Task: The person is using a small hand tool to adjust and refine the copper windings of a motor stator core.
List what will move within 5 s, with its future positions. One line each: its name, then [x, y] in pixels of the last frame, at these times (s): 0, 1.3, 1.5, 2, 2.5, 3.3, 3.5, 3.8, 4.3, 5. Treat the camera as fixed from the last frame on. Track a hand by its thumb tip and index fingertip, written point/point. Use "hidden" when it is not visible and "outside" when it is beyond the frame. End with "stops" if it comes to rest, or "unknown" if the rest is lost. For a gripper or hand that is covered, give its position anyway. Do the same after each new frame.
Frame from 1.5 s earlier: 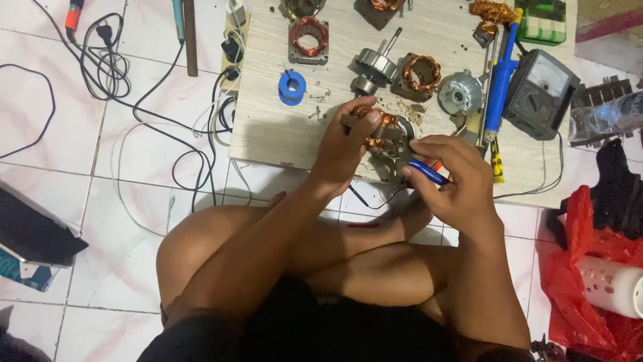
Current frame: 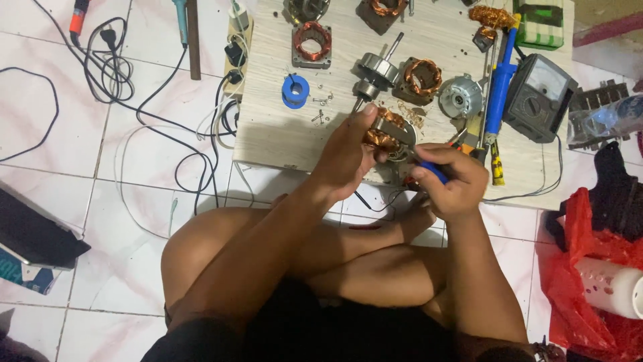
copper-wound motor stator: [390, 132] [368, 126] [368, 124] [370, 126] [368, 127] [363, 124] [363, 123] [367, 125] [366, 123] [369, 129]
blue-handled cutting pliers: [426, 165] [416, 162] [417, 159] [416, 156] [417, 157] [419, 156] [416, 160] [414, 159] [414, 161] [407, 169]
left hand: [373, 102]/[390, 108] [378, 107]/[367, 105] [377, 107]/[367, 104] [385, 112]/[369, 103] [385, 114]/[364, 105] [368, 105]/[362, 105] [368, 104]/[361, 102] [370, 110]/[364, 104] [367, 108]/[364, 103] [366, 107]/[367, 110]
right hand: [415, 171]/[421, 155] [402, 162]/[411, 146] [402, 157]/[413, 138] [405, 155]/[412, 137] [405, 156]/[410, 138] [405, 159]/[417, 142] [401, 158]/[411, 137] [400, 156]/[411, 136] [398, 158]/[410, 139] [394, 166]/[401, 151]

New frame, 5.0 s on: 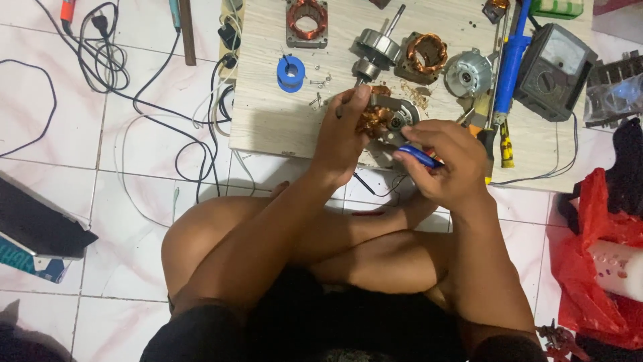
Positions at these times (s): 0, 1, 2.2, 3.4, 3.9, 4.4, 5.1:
blue-handled cutting pliers: [412, 153] [423, 140] [421, 146] [411, 136] [411, 150] [416, 143] [412, 142]
left hand: [367, 87]/[370, 91] [362, 103]/[375, 73] [361, 101]/[380, 80] [359, 96]/[377, 74] [350, 90]/[377, 84] [355, 93]/[371, 81] [353, 93]/[375, 97]
right hand: [397, 150]/[405, 133] [406, 143]/[421, 118] [407, 153]/[416, 127] [407, 148]/[404, 134] [394, 156]/[403, 137] [403, 142]/[411, 123] [398, 143]/[405, 129]

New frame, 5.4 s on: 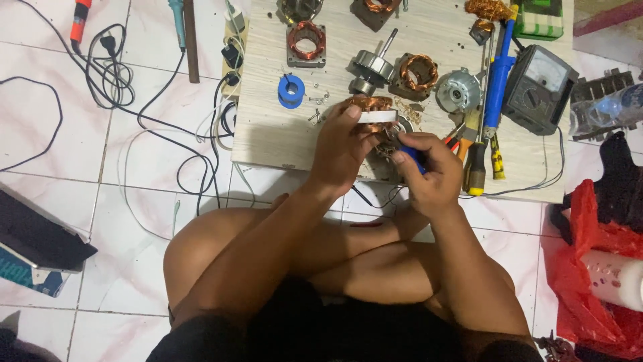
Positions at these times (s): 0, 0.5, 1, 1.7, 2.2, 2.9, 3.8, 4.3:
blue-handled cutting pliers: [407, 151] [405, 150] [412, 155] [408, 153] [408, 150] [414, 148] [418, 158] [417, 162]
left hand: [353, 104]/[365, 101] [371, 104]/[374, 87] [360, 101]/[372, 98] [352, 101]/[365, 106] [356, 100]/[365, 105] [356, 102]/[367, 93] [380, 125]/[368, 85] [383, 127]/[375, 93]
right hand: [396, 156]/[401, 142] [418, 154]/[408, 144] [396, 155]/[410, 135] [395, 150]/[408, 132] [395, 149]/[407, 131] [403, 154]/[409, 137] [403, 158]/[411, 138] [403, 166]/[405, 151]

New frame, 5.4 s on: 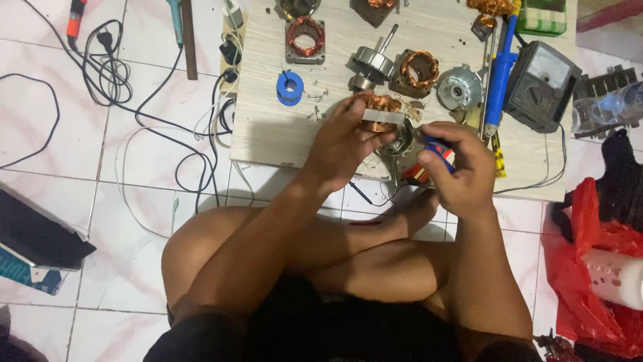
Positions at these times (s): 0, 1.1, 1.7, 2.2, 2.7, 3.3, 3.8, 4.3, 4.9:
blue-handled cutting pliers: [432, 148] [421, 151] [418, 150] [421, 153] [420, 154] [404, 143] [420, 144] stops
left hand: [358, 101]/[376, 95] [358, 104]/[370, 87] [352, 98]/[375, 93] [365, 101]/[374, 85] [366, 107]/[372, 87] [354, 98]/[368, 86] [363, 96]/[369, 98] [360, 90]/[364, 96] [364, 100]/[359, 95]
right hand: [419, 155]/[427, 131] [406, 149]/[419, 132] [407, 151]/[419, 133] [407, 156]/[416, 137] [410, 163]/[414, 148] [413, 148]/[410, 141] [410, 145]/[420, 135] [405, 141]/[420, 132] [407, 145]/[419, 129]

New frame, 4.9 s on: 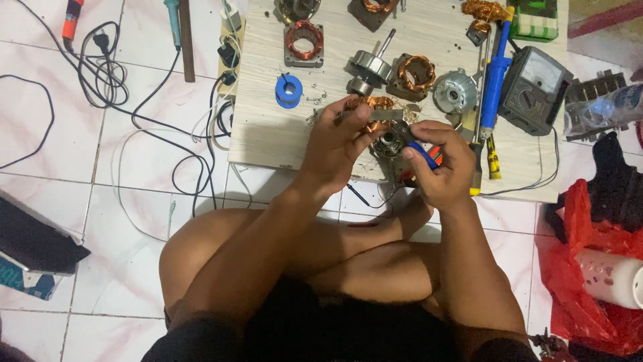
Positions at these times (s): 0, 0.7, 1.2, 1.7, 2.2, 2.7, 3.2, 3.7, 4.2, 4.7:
copper-wound motor stator: [376, 115] [373, 118] [369, 115] [372, 117] [370, 115] [368, 114] [370, 114] [370, 117] [367, 120] [362, 118]
left hand: [361, 104]/[356, 99] [366, 108]/[356, 100] [361, 106]/[353, 99] [375, 110]/[356, 99] [365, 109]/[365, 102] [351, 91]/[362, 105] [354, 97]/[365, 107] [357, 98]/[367, 109] [357, 100]/[363, 115] [343, 100]/[353, 109]
right hand: [403, 147]/[415, 132] [399, 150]/[409, 136] [403, 152]/[413, 136] [401, 154]/[410, 139] [399, 152]/[410, 138] [402, 147]/[408, 137] [398, 145]/[409, 131] [392, 148]/[403, 132] stops

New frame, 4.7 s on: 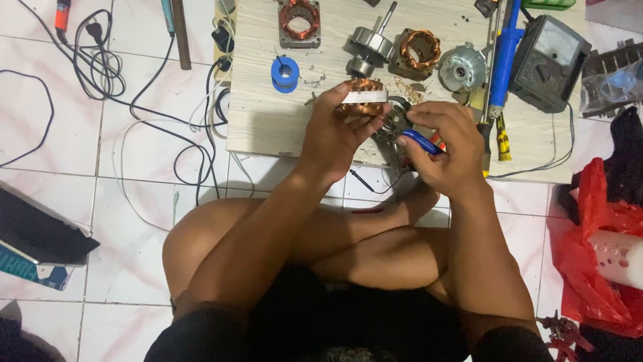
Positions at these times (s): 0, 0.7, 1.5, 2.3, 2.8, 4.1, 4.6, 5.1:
blue-handled cutting pliers: [415, 138] [415, 138] [413, 135] [412, 138] [412, 140] [411, 130] [401, 122] [413, 135]
left hand: [343, 79]/[355, 89] [363, 92]/[355, 76] [360, 85]/[358, 77] [340, 86]/[359, 77] [341, 84]/[362, 78] [358, 84]/[367, 96] [354, 81]/[358, 88] [358, 88]/[355, 89]

